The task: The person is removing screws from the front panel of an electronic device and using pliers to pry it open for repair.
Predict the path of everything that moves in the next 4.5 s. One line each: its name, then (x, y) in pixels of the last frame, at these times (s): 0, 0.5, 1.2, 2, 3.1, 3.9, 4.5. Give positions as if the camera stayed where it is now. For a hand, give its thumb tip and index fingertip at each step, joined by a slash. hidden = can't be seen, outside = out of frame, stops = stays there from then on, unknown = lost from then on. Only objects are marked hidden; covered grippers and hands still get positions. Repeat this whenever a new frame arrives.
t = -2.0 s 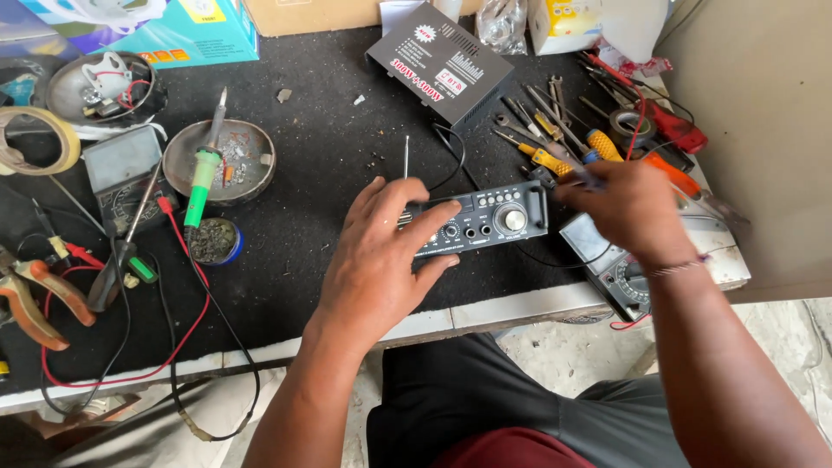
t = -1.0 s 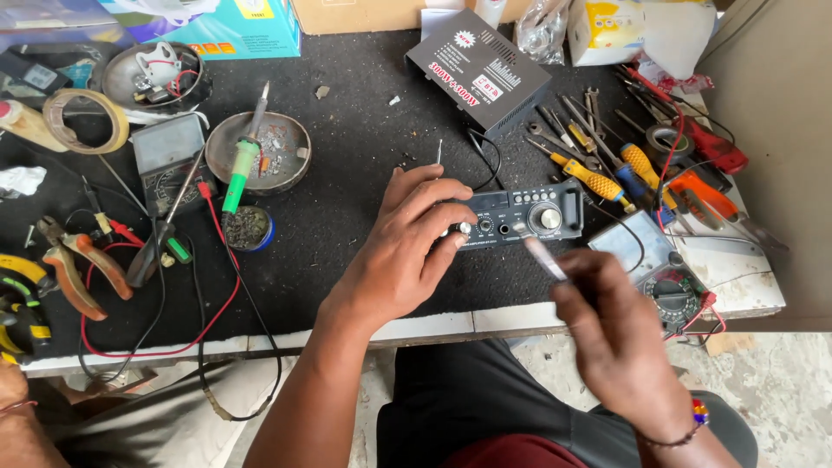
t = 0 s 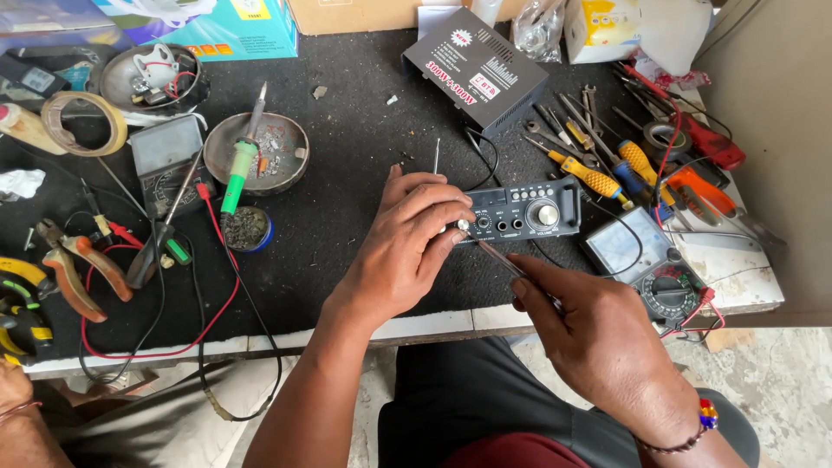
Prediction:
clear tester screwdriver: (512, 266) (497, 264) (529, 217) (600, 180) (485, 255) (500, 274) (477, 187)
small silver knob: hidden hidden hidden (440, 227) (440, 227) (443, 221) (457, 220)
left hand: (456, 230)/(471, 223) (462, 227)/(472, 218) (468, 223)/(483, 203) (445, 244)/(444, 217) (435, 232)/(445, 225) (437, 230)/(449, 214) (451, 227)/(455, 205)
right hand: (519, 289)/(504, 259) (507, 295)/(499, 256) (491, 233)/(496, 207) (584, 215)/(587, 196) (513, 291)/(489, 252) (502, 297)/(482, 256) (457, 225)/(472, 201)

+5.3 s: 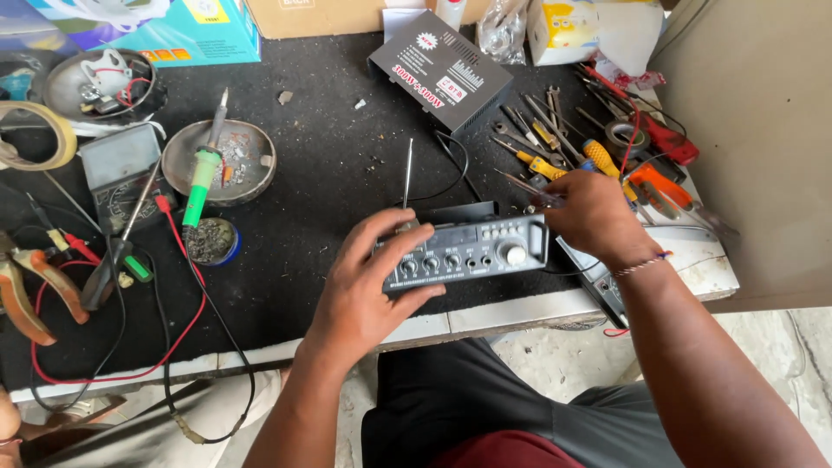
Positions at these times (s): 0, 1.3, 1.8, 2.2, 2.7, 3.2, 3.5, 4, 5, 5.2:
black open amplifier chassis: (460, 247) (455, 277) stops
clear tester screwdriver: (533, 191) (407, 113) (544, 178) (527, 210) (410, 143) (427, 173) (428, 169) (392, 145) (380, 111) (457, 119)
small silver knob: hidden hidden (538, 235) (544, 221) (470, 190) (402, 161) (402, 161) (397, 158) (375, 149) (375, 149)
small silver knob: (533, 208) hidden (454, 202) (454, 202) (454, 202) (451, 199) hidden hidden (390, 156) (390, 156)
small silver knob: hidden (420, 149) (392, 134) stops
left hand: (441, 287)/(428, 230) (448, 338)/(408, 301) (446, 339)/(413, 301) (446, 336)/(412, 302) (451, 341)/(414, 301) (455, 340)/(417, 300) (455, 340)/(419, 302) (455, 341)/(418, 301) (452, 335)/(414, 298) (447, 335)/(412, 298)
right hand: (542, 211)/(537, 201) (414, 138)/(426, 136) (539, 205)/(564, 201) (543, 232)/(543, 217) (416, 159)/(418, 143) (447, 202)/(461, 184) (448, 174)/(432, 145) (404, 157)/(406, 158) (392, 135)/(388, 129) (457, 147)/(451, 132)

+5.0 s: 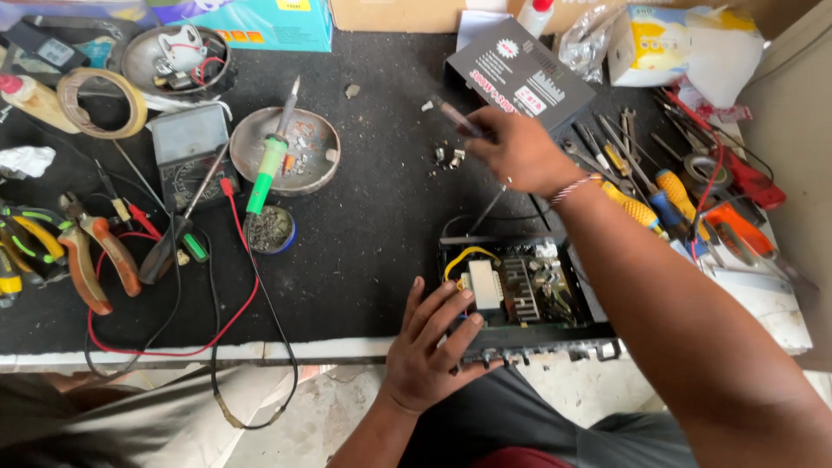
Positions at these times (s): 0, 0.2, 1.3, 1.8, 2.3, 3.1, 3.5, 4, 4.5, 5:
black open amplifier chassis: (517, 296) (519, 296) (548, 303) (551, 299) (547, 296) (542, 283) (553, 284) (559, 280) (561, 277) (559, 273)
clear tester screwdriver: (458, 118) (546, 138) (666, 279) (662, 277) (664, 268) (656, 272) (673, 318) (660, 333) (660, 330) (671, 321)
left hand: (505, 359)/(479, 319) (501, 358)/(478, 319) (546, 341)/(524, 296) (537, 346)/(574, 283) (618, 330)/(620, 293) (614, 310)/(622, 281) (617, 302)/(626, 273) (614, 294)/(635, 263) (620, 292)/(635, 259) (616, 287)/(633, 260)
right hand: (467, 145)/(462, 137) (542, 167)/(535, 151) (643, 297)/(641, 272) (639, 300)/(639, 278) (645, 300)/(639, 276) (643, 311)/(638, 268) (690, 352)/(681, 309) (671, 364)/(665, 328) (671, 360)/(667, 324) (685, 341)/(679, 309)

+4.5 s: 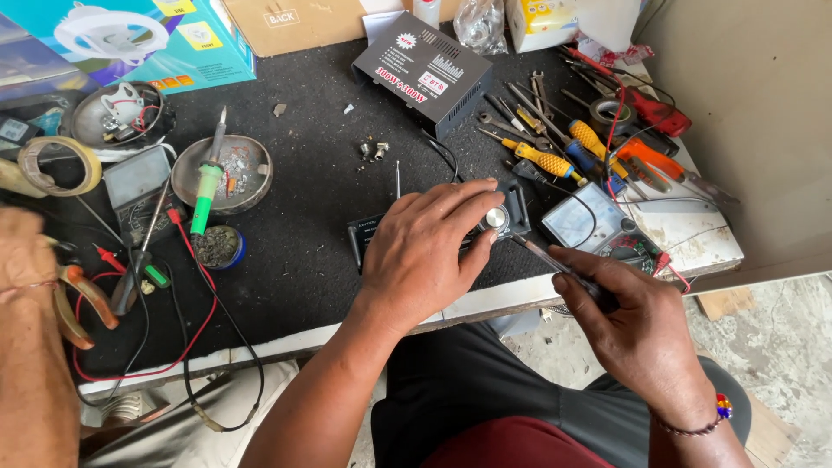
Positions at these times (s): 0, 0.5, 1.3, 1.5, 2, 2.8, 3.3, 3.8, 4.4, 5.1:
black open amplifier chassis: (439, 227) (440, 226) (440, 227) (440, 227) (440, 220) (440, 224) (437, 224) (435, 223) (437, 233) (430, 245)
clear tester screwdriver: (549, 260) (549, 248) (515, 231) (514, 228) (513, 221) (510, 225) (508, 227) (513, 226) (553, 211) (550, 209)
large silver knob: (495, 217) (495, 217) (495, 217) (495, 217) (495, 217) (495, 217) (495, 217) (484, 201) (485, 213) (493, 237)
left hand: (491, 230)/(500, 199) (491, 227)/(501, 200) (494, 225)/(499, 201) (494, 222)/(500, 200) (489, 215)/(497, 195) (481, 227)/(495, 200) (491, 221)/(496, 196) (486, 213)/(493, 192) (492, 228)/(493, 194) (499, 254)/(489, 203)
right hand: (560, 285)/(555, 254) (564, 264)/(552, 236) (569, 233)/(559, 259) (550, 212)/(550, 244) (562, 242)/(539, 244) (538, 211)/(546, 250) (575, 245)/(556, 254) (585, 261)/(532, 234) (528, 233)/(535, 206) (502, 250)/(499, 234)

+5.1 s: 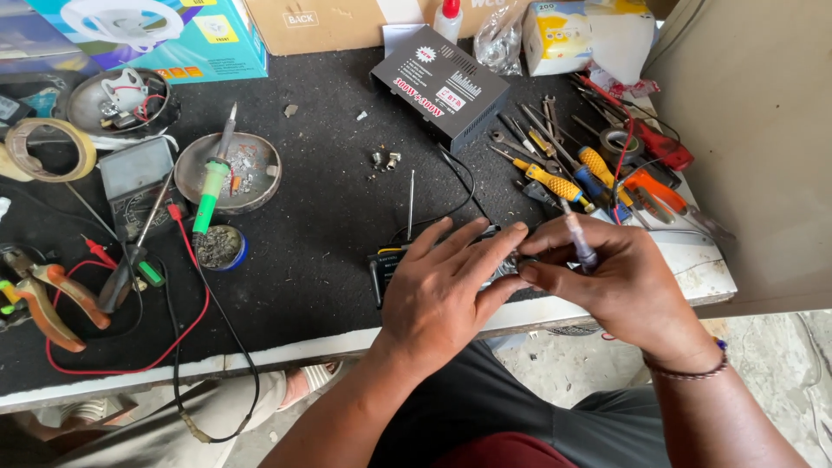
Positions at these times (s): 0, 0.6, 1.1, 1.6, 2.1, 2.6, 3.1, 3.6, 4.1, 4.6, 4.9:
black open amplifier chassis: (455, 264) (454, 284) (463, 272) (466, 259) (467, 246) (467, 256) (468, 274) (463, 284) (463, 298) (463, 291) (455, 295)
clear tester screwdriver: (577, 237) (496, 155) (566, 173) (585, 305) (483, 300) (473, 298) stops
large silver knob: (524, 261) (491, 192) (490, 182) stops
left hand: (523, 277)/(520, 227) (502, 310)/(526, 281) (506, 316)/(503, 242) (485, 296)/(501, 215) (490, 284)/(493, 202) (474, 294)/(435, 218) (470, 311)/(402, 247) (432, 331)/(346, 260) (406, 343)/(390, 297) (400, 351)/(386, 307) (406, 342)/(386, 291)
right hand: (526, 273)/(523, 257) (486, 188)/(489, 184) (566, 208)/(569, 196) (595, 327)/(589, 305) (510, 302)/(495, 289) (508, 301)/(493, 280) (519, 298)/(538, 233) (521, 307)/(541, 249) (521, 316)/(540, 253) (538, 340)/(554, 270) (553, 338)/(542, 300)

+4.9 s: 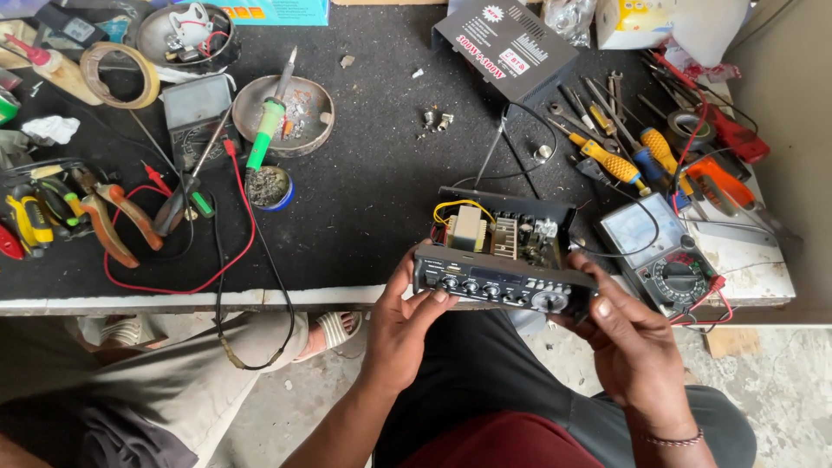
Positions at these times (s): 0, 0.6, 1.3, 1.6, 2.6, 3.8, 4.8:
black open amplifier chassis: (502, 255) (510, 225) (528, 193) (525, 200) (519, 185) (511, 181) (510, 178)
left hand: (448, 294)/(432, 243) (430, 253)/(415, 246) (451, 237)/(442, 176) (449, 243)/(444, 179) (452, 233)/(445, 178) (454, 231)/(447, 178) (455, 227)/(449, 178)
right hand: (598, 309)/(591, 271) (564, 324)/(576, 287) (559, 270)/(583, 231) (555, 268)/(579, 231) (552, 257)/(577, 222) (543, 259)/(569, 219) (545, 259)/(567, 218)

